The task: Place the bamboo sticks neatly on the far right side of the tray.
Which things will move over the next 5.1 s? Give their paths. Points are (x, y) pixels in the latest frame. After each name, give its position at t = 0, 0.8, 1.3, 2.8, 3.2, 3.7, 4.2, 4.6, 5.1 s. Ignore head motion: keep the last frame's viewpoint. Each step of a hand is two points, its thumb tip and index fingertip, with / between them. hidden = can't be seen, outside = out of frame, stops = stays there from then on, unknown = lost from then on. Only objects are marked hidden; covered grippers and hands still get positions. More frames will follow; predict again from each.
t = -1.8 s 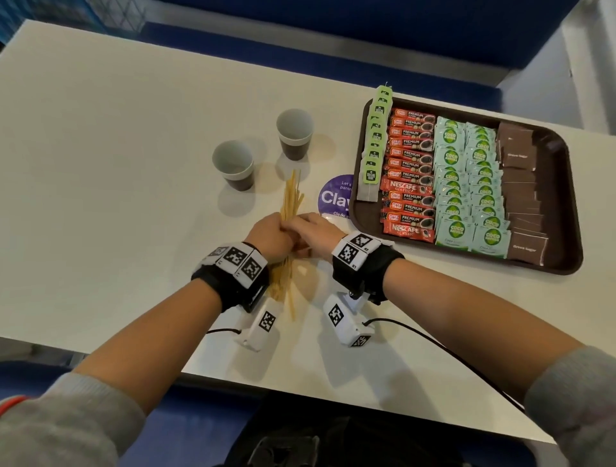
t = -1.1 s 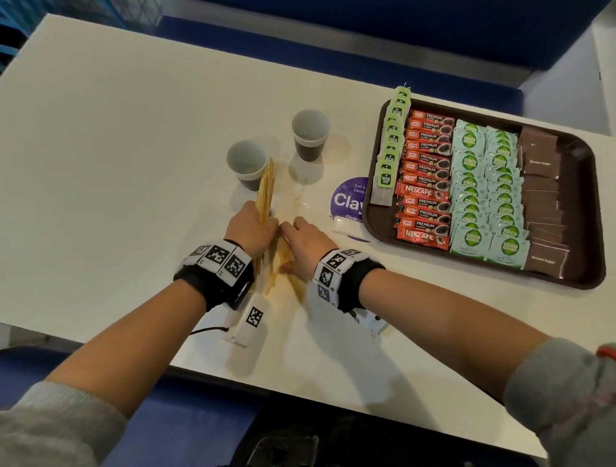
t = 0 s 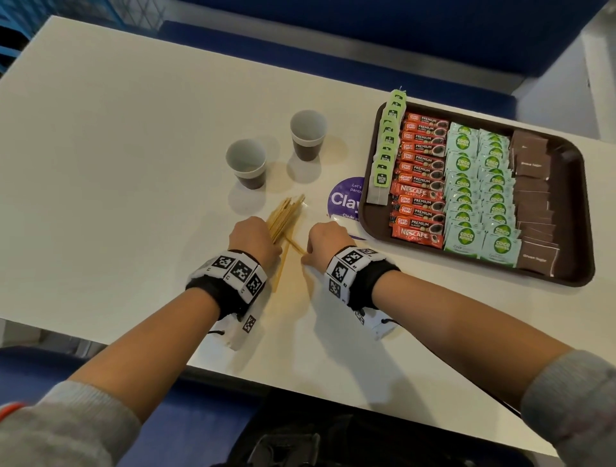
bundle of bamboo sticks: (266, 237) (279, 226) (275, 219) (290, 188) (365, 161) (489, 187) (550, 223) (561, 215) (586, 175)
left hand: (277, 246)/(264, 242) (308, 213)/(302, 229) (300, 206)/(299, 219) (321, 171)/(312, 176) (388, 144)/(387, 162) (524, 191)/(519, 199) (571, 232)/(567, 235) (571, 214)/(589, 217) outside/(613, 175)
right hand: (305, 253)/(312, 249) (306, 225)/(311, 234) (299, 217)/(300, 223) (315, 200)/(314, 208) (391, 182)/(361, 212) (522, 181)/(474, 203) (578, 154)/(557, 148) (574, 184)/(553, 188) (594, 202)/(582, 207)

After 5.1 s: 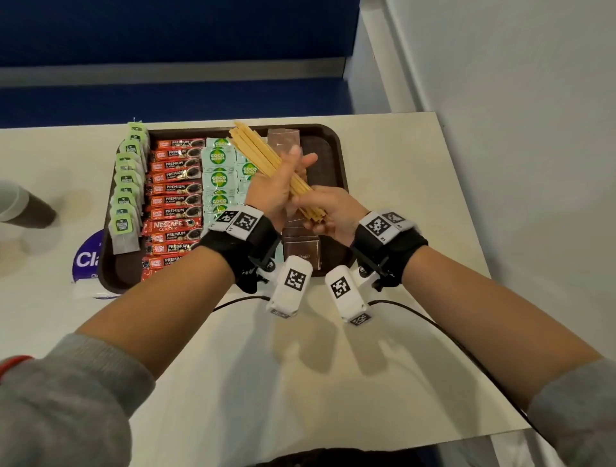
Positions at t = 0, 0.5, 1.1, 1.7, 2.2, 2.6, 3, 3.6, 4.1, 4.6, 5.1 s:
bundle of bamboo sticks: (276, 171) (293, 168) (314, 180) (322, 179) (320, 180) (326, 211) (331, 220) stops
left hand: (299, 150)/(311, 162) (280, 117)/(238, 103) (297, 118)/(303, 126) (319, 135)/(318, 143) (318, 140)/(316, 140) (327, 164)/(327, 160) (332, 173)/(322, 167) (334, 175)/(324, 178) (321, 177)/(315, 180) (325, 177)/(323, 174) (326, 176)/(330, 165)
right hand: (289, 197)/(289, 202) (301, 208)/(304, 208) (310, 218)/(316, 216) (317, 209)/(326, 211) (312, 206)/(322, 208) (332, 212)/(341, 206) (322, 233)/(342, 225) (328, 235)/(340, 228) (322, 234)/(340, 223) stops

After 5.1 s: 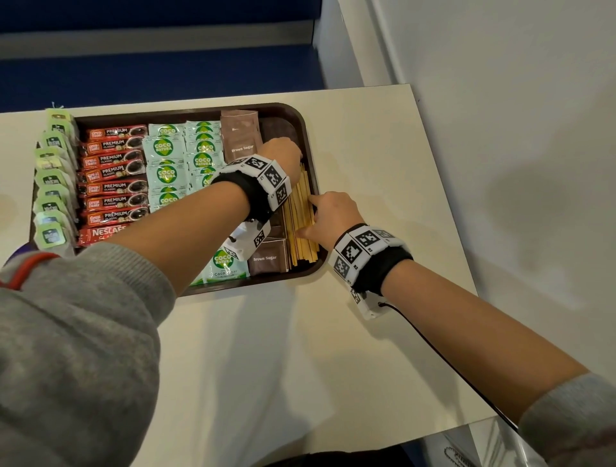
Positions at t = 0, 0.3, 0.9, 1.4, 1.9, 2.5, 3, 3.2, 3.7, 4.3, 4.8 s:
bundle of bamboo sticks: (300, 217) (300, 217) (299, 215) (290, 215) (416, 179) stops
brown tray of sachets: (181, 194) (181, 194) (181, 194) (181, 194) (196, 195) (241, 187) (280, 172) (286, 169) (287, 169) (311, 170) (315, 169)
left hand: (291, 164)/(296, 151) (289, 161)/(297, 156) (285, 153)/(291, 146) (232, 170)/(204, 137) (44, 242)/(30, 237) (95, 228)/(97, 235) (152, 207)/(151, 190) (196, 211)/(179, 186) (265, 252)/(269, 243) (291, 252)/(298, 244) (291, 251)/(301, 242)
right hand: (293, 229)/(309, 212) (294, 228)/(308, 208) (295, 231)/(308, 204) (267, 216)/(274, 182) (330, 232)/(336, 209) (363, 231)/(366, 210) (397, 219)/(404, 186) (359, 212)/(360, 196) (329, 245)/(335, 237) (357, 245)/(361, 238) (362, 242)/(362, 236)

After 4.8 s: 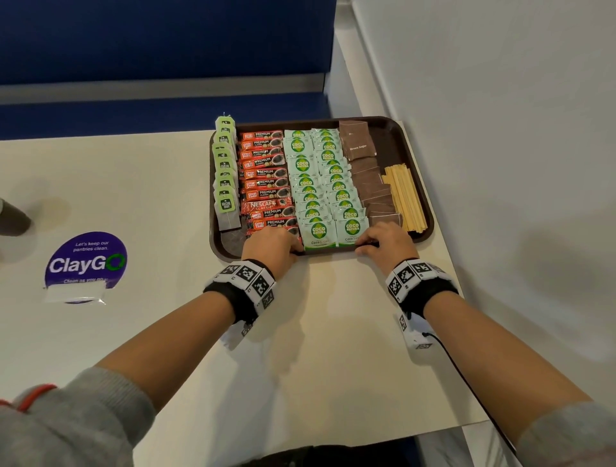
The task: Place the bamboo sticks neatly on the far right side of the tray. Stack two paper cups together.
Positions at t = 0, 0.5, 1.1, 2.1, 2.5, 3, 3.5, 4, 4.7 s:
brown paper cup: outside outside outside outside (59, 196) (160, 158) (178, 154) stops
brown paper cup: (12, 219) (12, 219) (12, 219) (42, 210) (139, 180) (202, 193) (202, 198) (202, 197) (194, 198)
left hand: (293, 252)/(303, 246) (291, 241)/(282, 226) (39, 236)/outside outside (64, 205)/(26, 179) (171, 170)/(147, 140) (192, 166)/(170, 136) (166, 181)/(151, 141) (178, 218)/(173, 191)
right hand: (357, 248)/(357, 244) (324, 233)/(331, 230) (74, 239)/(86, 199) (1, 233)/(10, 188) (101, 196)/(124, 158) (176, 207)/(193, 169) (178, 212)/(196, 177) (177, 213)/(196, 177) (176, 217)/(193, 182)

